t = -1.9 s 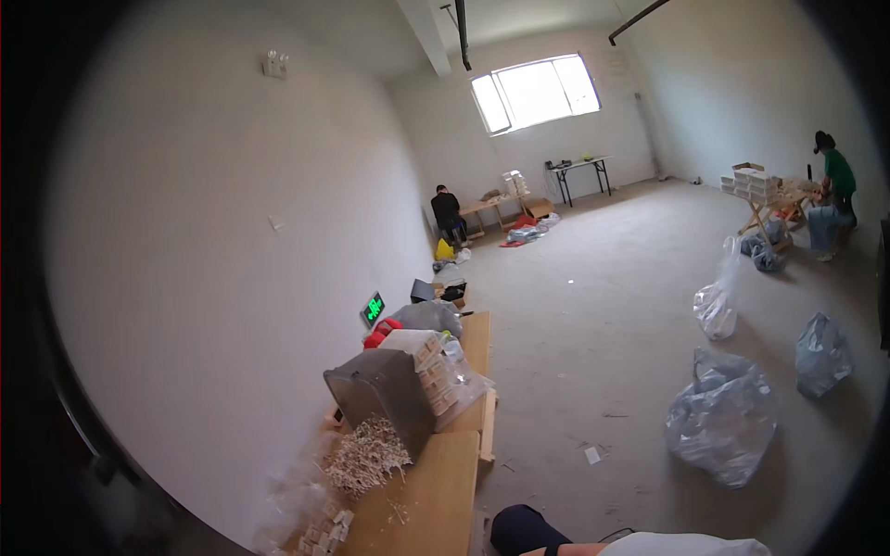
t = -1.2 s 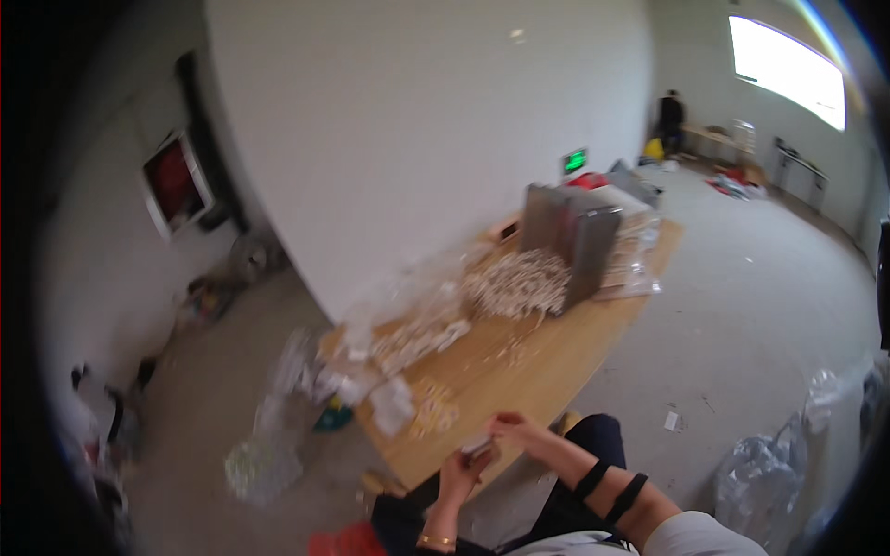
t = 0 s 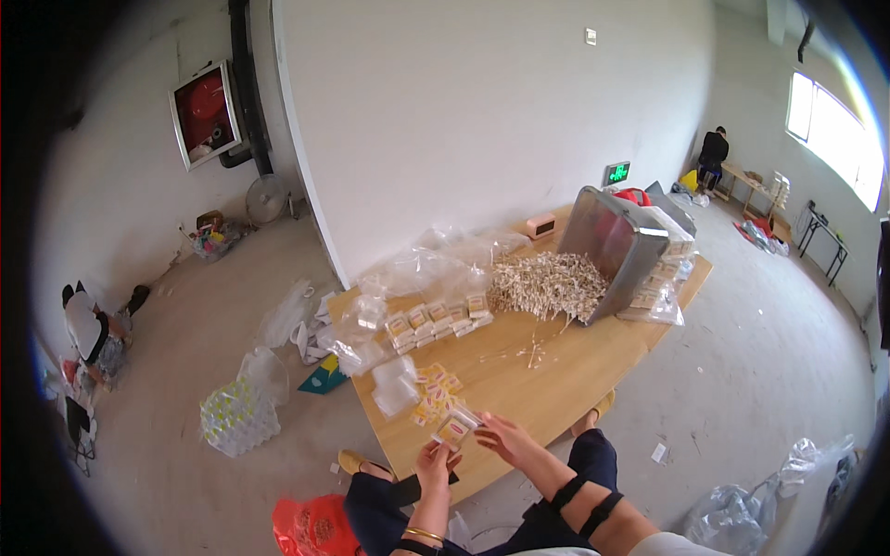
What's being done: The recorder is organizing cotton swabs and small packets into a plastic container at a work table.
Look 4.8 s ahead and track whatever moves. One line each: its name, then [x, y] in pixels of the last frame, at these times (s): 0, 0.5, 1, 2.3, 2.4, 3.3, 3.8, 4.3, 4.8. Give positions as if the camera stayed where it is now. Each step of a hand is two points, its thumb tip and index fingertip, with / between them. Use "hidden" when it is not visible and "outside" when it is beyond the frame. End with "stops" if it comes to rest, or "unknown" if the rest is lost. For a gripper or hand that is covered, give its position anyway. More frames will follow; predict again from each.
filled cotton swab packet with yellow label: [455, 428] [488, 328] [479, 302] stops
small empty clear plastic bag: hidden hidden hidden [459, 446] [462, 451] [509, 463] [474, 484] [477, 495] [481, 497]
left hand: [448, 444]/[441, 438] [439, 445]/[434, 446] [401, 416]/[382, 420] [463, 451]/[455, 452] [470, 453]/[461, 454] [457, 458]/[464, 458] [458, 455]/[459, 459] [457, 467]/[454, 473] [483, 484]/[447, 451]
right hand: [482, 416]/[474, 419] [493, 334]/[499, 338] [441, 383]/[445, 379] [472, 441]/[476, 440] [469, 452]/[474, 449] [474, 467]/[478, 465] [472, 470]/[474, 463] [471, 476]/[473, 471] [473, 467]/[473, 463]

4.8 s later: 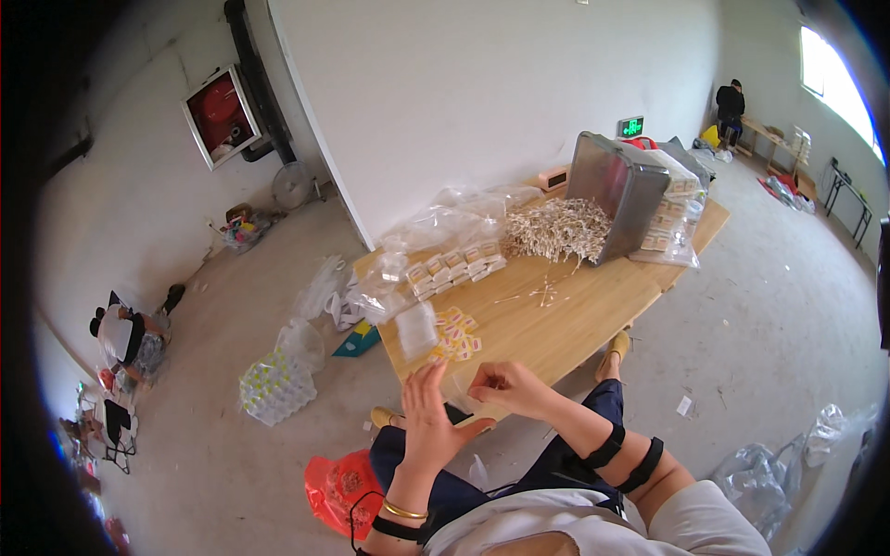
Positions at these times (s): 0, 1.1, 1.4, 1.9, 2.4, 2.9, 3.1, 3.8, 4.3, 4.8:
small empty clear plastic bag: [458, 391] [397, 445] [403, 439] [423, 421] stops
small bunch of cotton swabs: [544, 293] [544, 293] [544, 293] [544, 293] [544, 293] [542, 299] [533, 301] [541, 315] [541, 335] [534, 338]
left hand: [482, 405]/[444, 368] [412, 458]/[394, 440] [424, 453]/[406, 430] [456, 439]/[431, 409] [519, 382]/[498, 356] [525, 337]/[509, 314] [541, 362]/[528, 334] [546, 337]/[532, 310] [541, 368]/[542, 345] [535, 363]/[520, 327]
right hand: [475, 392]/[476, 389] [496, 403]/[495, 409] [493, 403]/[492, 410] [503, 402]/[502, 405] [566, 328]/[568, 309] [552, 313]/[545, 298] [540, 315]/[541, 310] [549, 277]/[564, 265] [548, 311]/[551, 307] [539, 342]/[535, 333]

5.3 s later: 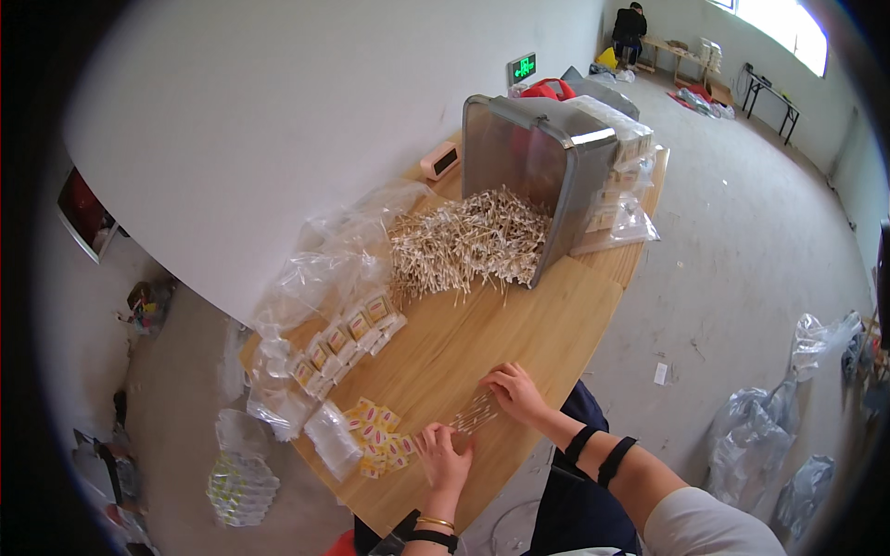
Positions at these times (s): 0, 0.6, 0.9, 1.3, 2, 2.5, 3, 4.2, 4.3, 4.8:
left hand: [473, 441]/[454, 430] [466, 418]/[451, 398] [480, 436]/[454, 404] [485, 425]/[448, 398] [462, 427]/[419, 409] [487, 438]/[450, 414] [498, 438]/[458, 410] [489, 444]/[456, 418] stops
right hand: [494, 386]/[483, 382] [487, 386]/[478, 379] [472, 397]/[461, 391] [497, 388]/[489, 380] [476, 400]/[467, 388] [513, 394]/[503, 381] [513, 397]/[504, 383] [495, 379]/[488, 362] [479, 345]/[471, 328] [466, 331]/[467, 306]

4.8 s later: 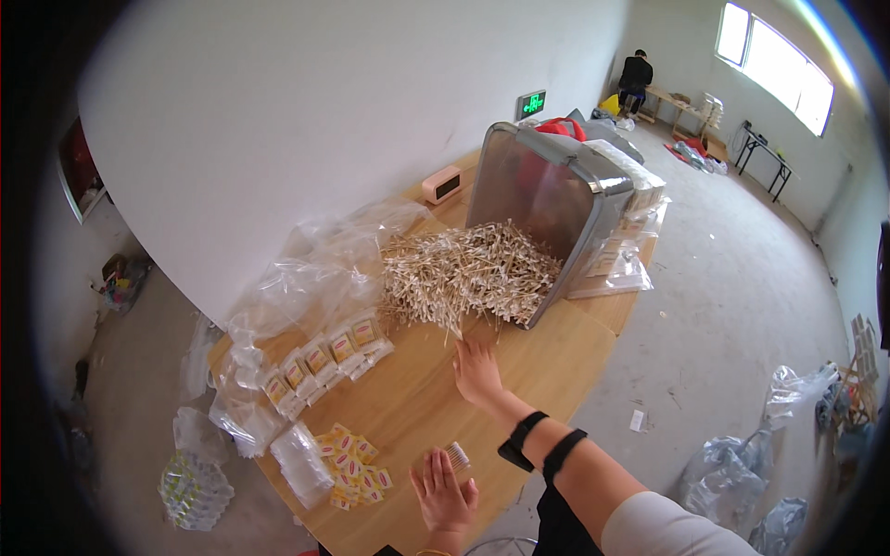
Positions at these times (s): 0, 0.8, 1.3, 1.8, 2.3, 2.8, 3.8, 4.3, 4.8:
left hand: [473, 483]/[442, 454] [472, 478]/[443, 450] [475, 478]/[446, 449] [472, 478]/[436, 449] [473, 477]/[438, 448] [474, 478]/[439, 448] [459, 456]/[419, 424] [473, 482]/[435, 444] [475, 508]/[445, 471]
right hand: [454, 363]/[458, 338] [442, 419]/[441, 400] [442, 438]/[432, 432] [465, 438]/[455, 428] [488, 412]/[487, 409] [459, 415]/[449, 412] [468, 429]/[461, 413] [463, 429]/[459, 413] unknown

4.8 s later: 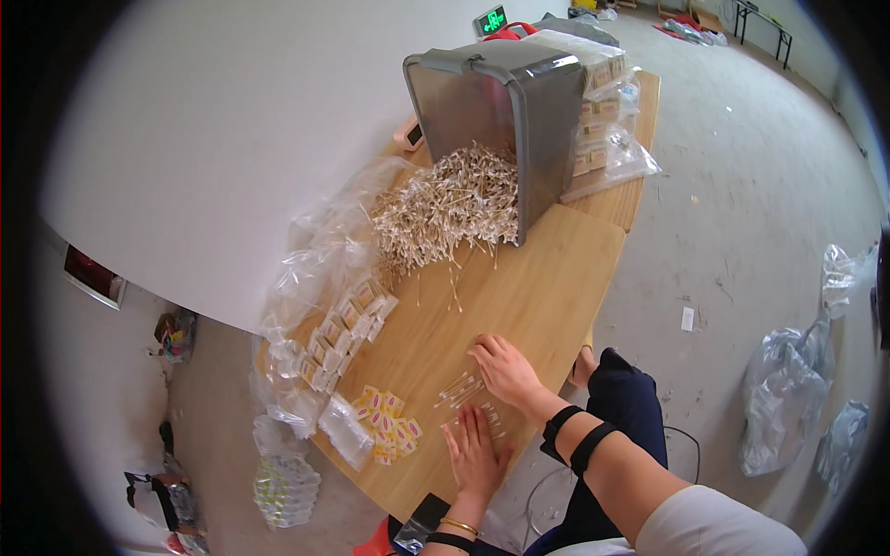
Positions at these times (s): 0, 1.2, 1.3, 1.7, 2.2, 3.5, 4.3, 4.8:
left hand: [513, 444]/[475, 412] [468, 431]/[420, 410] [447, 421]/[408, 405] [453, 403]/[429, 378] [476, 407]/[451, 380] [515, 446]/[477, 413] unknown

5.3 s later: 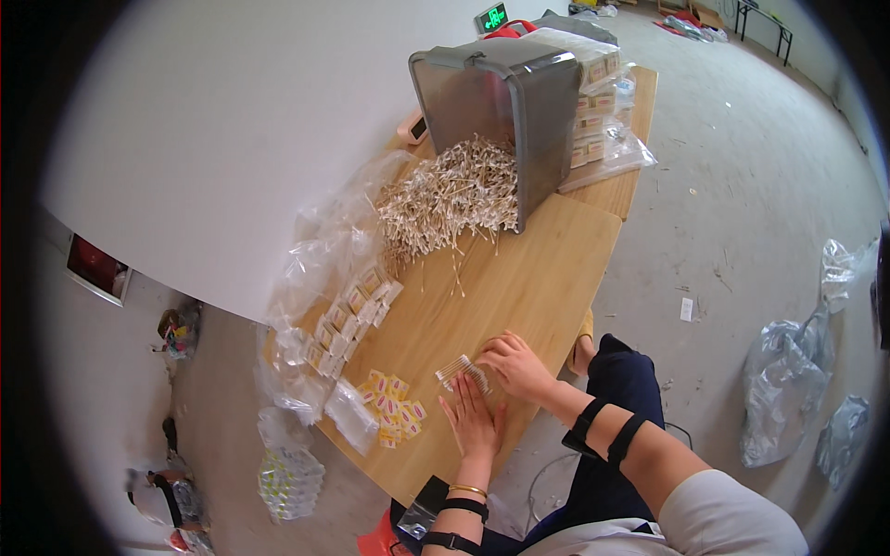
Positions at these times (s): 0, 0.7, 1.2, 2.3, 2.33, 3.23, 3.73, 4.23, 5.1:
small bunch of cotton swabs: [464, 378] [466, 381] [477, 392] [484, 394] [483, 395] [475, 401] [479, 404] [471, 404] hidden
right hand: [494, 368]/[481, 361] [474, 367]/[472, 366] [485, 368]/[483, 363] [497, 409]/[488, 368] [497, 410]/[488, 367] [480, 416]/[471, 375] stops

